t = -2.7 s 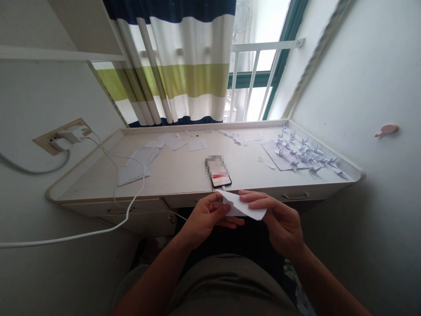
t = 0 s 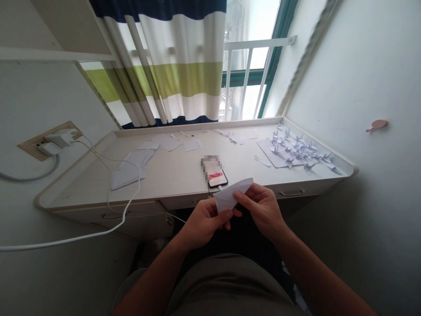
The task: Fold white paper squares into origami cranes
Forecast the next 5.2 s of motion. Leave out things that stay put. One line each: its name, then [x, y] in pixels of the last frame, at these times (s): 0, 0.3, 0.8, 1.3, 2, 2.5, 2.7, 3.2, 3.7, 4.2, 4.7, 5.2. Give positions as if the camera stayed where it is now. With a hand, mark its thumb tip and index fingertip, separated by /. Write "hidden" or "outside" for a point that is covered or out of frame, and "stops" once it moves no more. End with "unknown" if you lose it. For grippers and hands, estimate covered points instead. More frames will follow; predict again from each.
left hand: [237, 211]/[239, 213] [240, 215]/[238, 209] [235, 207]/[238, 205] [232, 201]/[219, 206] [228, 197]/[219, 194] [228, 199]/[217, 187] [229, 197]/[221, 189] [236, 207]/[231, 210] [234, 207]/[231, 209] [236, 210]/[230, 214] [233, 205]/[233, 209] [235, 208]/[234, 212]
right hand: [233, 192]/[233, 194] [234, 190]/[235, 189] [238, 186]/[236, 185] [238, 183]/[245, 185] [242, 180]/[240, 181] [232, 196]/[233, 183] [230, 194]/[230, 181] [235, 188]/[233, 180] [232, 191]/[229, 188] [241, 184]/[238, 190] [242, 184]/[238, 192] [245, 182]/[239, 193]

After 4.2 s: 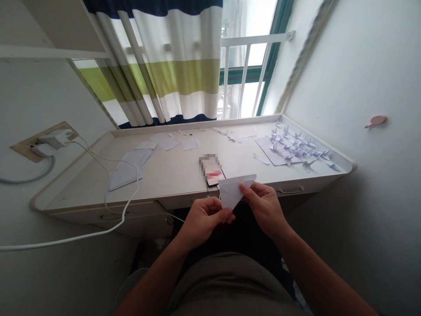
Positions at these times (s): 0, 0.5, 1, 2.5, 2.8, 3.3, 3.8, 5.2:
white paper square: [233, 190] [233, 192] [233, 192] [231, 195] [231, 196] [222, 185] [227, 187] [227, 185]
left hand: [235, 209]/[229, 213] [232, 204]/[232, 208] [234, 207]/[233, 211] [218, 192]/[220, 198] [230, 202]/[229, 194] [224, 193]/[221, 190] [232, 200]/[233, 198] [223, 197]/[219, 190]
right hand: [239, 183]/[236, 189] [240, 183]/[236, 191] [244, 181]/[237, 192] [239, 191]/[245, 179] [237, 190]/[241, 178] [245, 185]/[241, 180] [233, 196]/[244, 171] [236, 194]/[238, 189]

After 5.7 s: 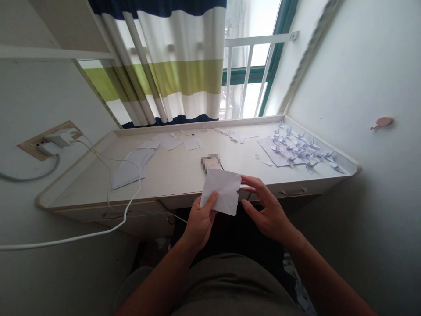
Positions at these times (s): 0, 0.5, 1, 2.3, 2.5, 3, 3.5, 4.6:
white paper square: [222, 190] [228, 203] [229, 196] [228, 193] [237, 214] [226, 208] [222, 198] [229, 204]
left hand: [219, 190]/[221, 191] [220, 199]/[230, 204] [224, 209]/[215, 192] [225, 200]/[224, 200] [217, 194]/[224, 200] [226, 196]/[227, 195] [216, 189]/[215, 184] [221, 202]/[221, 203]
right hand: [243, 199]/[240, 177] [241, 204]/[235, 204] [241, 196]/[241, 195] [242, 195]/[240, 193] [246, 195]/[246, 202] [241, 202]/[234, 205] [236, 211]/[229, 210] [240, 205]/[237, 201]

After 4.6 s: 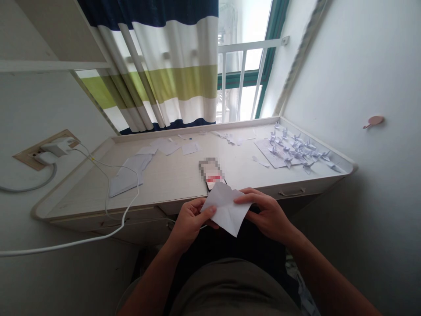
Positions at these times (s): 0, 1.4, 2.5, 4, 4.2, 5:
white paper square: [227, 208] [230, 204] [230, 198] [233, 207] [228, 203] [217, 199]
left hand: [218, 206]/[218, 207] [230, 213]/[229, 215] [223, 208]/[217, 209] [229, 210]/[229, 212] [224, 205]/[227, 210] [221, 202]/[222, 203]
right hand: [238, 208]/[234, 204] [243, 192]/[247, 187] [244, 189]/[249, 192] [243, 196]/[240, 193] [246, 202]/[241, 196] [237, 210]/[233, 202]

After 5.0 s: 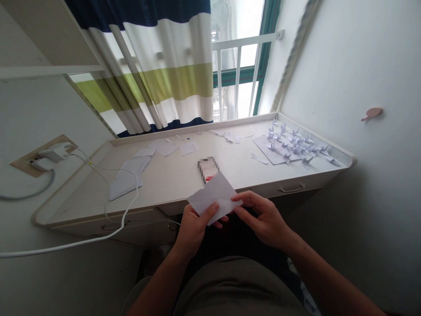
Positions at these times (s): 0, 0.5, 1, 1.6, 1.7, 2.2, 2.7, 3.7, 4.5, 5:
white paper square: [215, 198] [220, 206] [225, 198] [223, 208] [219, 202] [225, 209] [225, 205] [226, 197] [224, 193] [230, 205]
left hand: [219, 202]/[221, 202] [226, 211]/[228, 217] [225, 209]/[232, 214] [217, 198]/[218, 200] [214, 196]/[213, 195] [218, 204]/[207, 212] [216, 210]/[214, 208] [219, 208]/[219, 210] [218, 203]/[211, 203] [220, 207]/[220, 206]
right hand: [235, 209]/[231, 201] [234, 208]/[227, 193] [237, 194]/[239, 190] [239, 196]/[239, 206] [239, 201]/[232, 203] [240, 206]/[236, 203] [239, 203]/[238, 201] [240, 197]/[241, 193] [237, 196]/[238, 188] [245, 192]/[247, 198]

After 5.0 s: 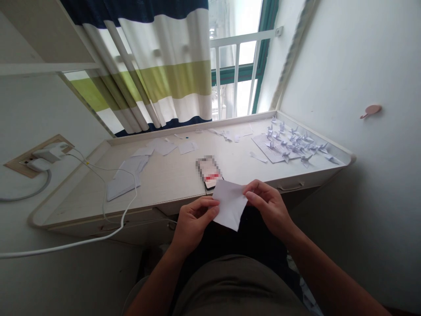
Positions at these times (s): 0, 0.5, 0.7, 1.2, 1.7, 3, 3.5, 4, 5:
white paper square: [229, 204] [228, 196] [222, 198] [218, 198] [218, 205] [221, 194] [225, 194] [224, 194] [221, 197]
left hand: [219, 206]/[219, 206] [220, 204]/[200, 181] [216, 199]/[210, 187] [214, 196]/[204, 184] [212, 198]/[200, 200] [219, 204]/[217, 208] [222, 203]/[216, 209] [221, 203]/[217, 206] [212, 196]/[204, 186]
right hand: [244, 191]/[246, 197] [234, 197]/[233, 177] [232, 201]/[230, 179] [236, 200]/[230, 201] [239, 206]/[232, 202] [241, 190]/[242, 192] [236, 195]/[238, 193] [236, 194]/[240, 191] [238, 202]/[231, 200]

